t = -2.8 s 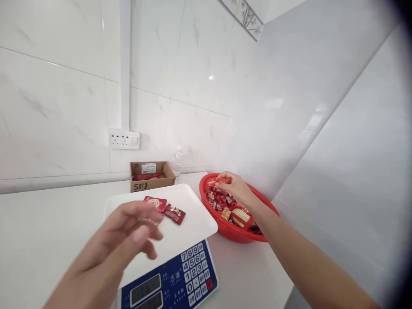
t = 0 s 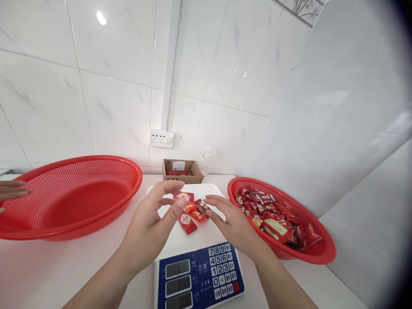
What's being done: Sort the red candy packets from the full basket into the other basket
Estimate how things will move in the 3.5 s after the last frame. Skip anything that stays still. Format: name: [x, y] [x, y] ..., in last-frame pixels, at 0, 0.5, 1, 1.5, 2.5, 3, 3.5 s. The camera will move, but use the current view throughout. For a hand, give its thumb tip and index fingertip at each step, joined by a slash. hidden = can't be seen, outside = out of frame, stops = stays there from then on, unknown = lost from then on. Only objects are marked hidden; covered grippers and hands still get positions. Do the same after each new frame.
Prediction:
red square candy packet: [183, 197] [183, 197] [183, 197] [183, 197] [183, 197] [190, 197] [151, 166]
red square candy packet: [187, 223] [187, 222] hidden hidden [195, 207] hidden hidden
dark red candy packet: [203, 208] [207, 209] [215, 208] [214, 208] [178, 202] [151, 197] hidden
left hand: [184, 197]/[183, 188] [180, 222]/[192, 217] [206, 218]/[196, 194] [213, 213]/[207, 203] [163, 186]/[158, 174] [194, 202]/[189, 196] [154, 174]/[149, 170]
right hand: [206, 212]/[199, 202] [208, 215]/[199, 215] [216, 214]/[206, 210] [227, 208]/[217, 195] [229, 209]/[219, 194] stops

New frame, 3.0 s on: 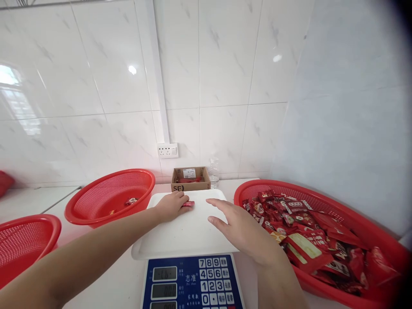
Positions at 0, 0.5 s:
red square candy packet: [189, 203] [153, 176]
left hand: [191, 208]/[189, 202] [155, 183]/[153, 180]

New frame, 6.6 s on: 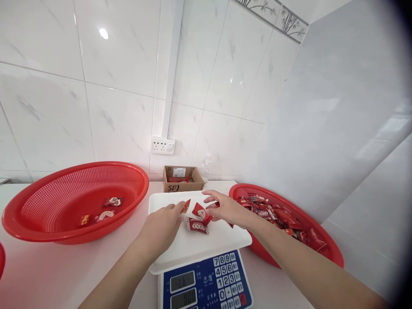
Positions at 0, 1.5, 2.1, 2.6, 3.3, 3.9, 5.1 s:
large red and yellow snack packet: [185, 208] [184, 218] [180, 217] [184, 221] [189, 219] [189, 218] [186, 227]
red packet with white label: [200, 211] [202, 210] [206, 210] [203, 206] [204, 208] [194, 208] [180, 205]
left hand: [178, 216]/[187, 207] [187, 228]/[187, 221] [183, 228]/[183, 221] [186, 233]/[186, 228] [185, 238]/[193, 229] [185, 238]/[193, 229] [184, 233]/[188, 227]
right hand: [206, 212]/[202, 194] [200, 230]/[203, 226] [205, 216]/[206, 211] [199, 226]/[201, 221] [205, 211]/[206, 210] [202, 206]/[193, 208] [184, 212]/[179, 206]

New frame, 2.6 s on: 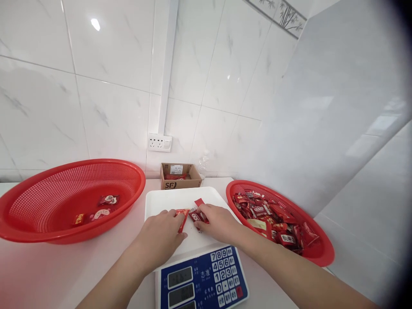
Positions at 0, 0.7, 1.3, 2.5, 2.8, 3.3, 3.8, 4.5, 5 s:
red packet with white label: [200, 203] [202, 205] [192, 205] [177, 203] [182, 205] stops
left hand: [183, 230]/[183, 225] [182, 235]/[190, 226] [183, 235]/[190, 226] [181, 230]/[186, 224] [181, 229]/[184, 228] [181, 228]/[185, 220] [188, 228]/[193, 212] [195, 213]/[191, 199] [194, 214]/[193, 201]
right hand: [197, 223]/[198, 218] [203, 208]/[203, 207] [199, 203]/[190, 205] [181, 209]/[177, 203] [188, 200]/[181, 198] [191, 202]/[183, 201] [195, 202]/[189, 202] [251, 218]/[251, 215] unknown

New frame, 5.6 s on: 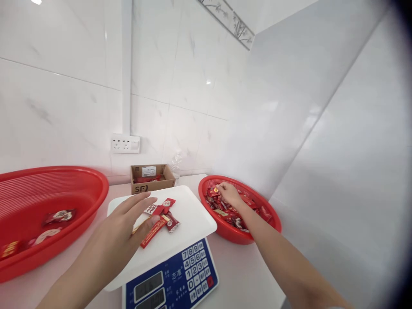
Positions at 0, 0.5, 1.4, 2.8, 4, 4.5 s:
red and gold wrapped candy: [217, 188] [160, 212] [163, 223] [153, 234] [158, 238] [159, 251]
left hand: [153, 214]/[154, 201] [144, 207]/[148, 196] [145, 209]/[152, 197] [150, 218]/[146, 230] [140, 235]/[141, 249] [135, 248]/[139, 258]
right hand: [217, 186]/[216, 190] [173, 209]/[164, 208] [162, 231]/[158, 218] [155, 227]/[148, 234] [167, 239]/[162, 239] [171, 250]/[170, 250]

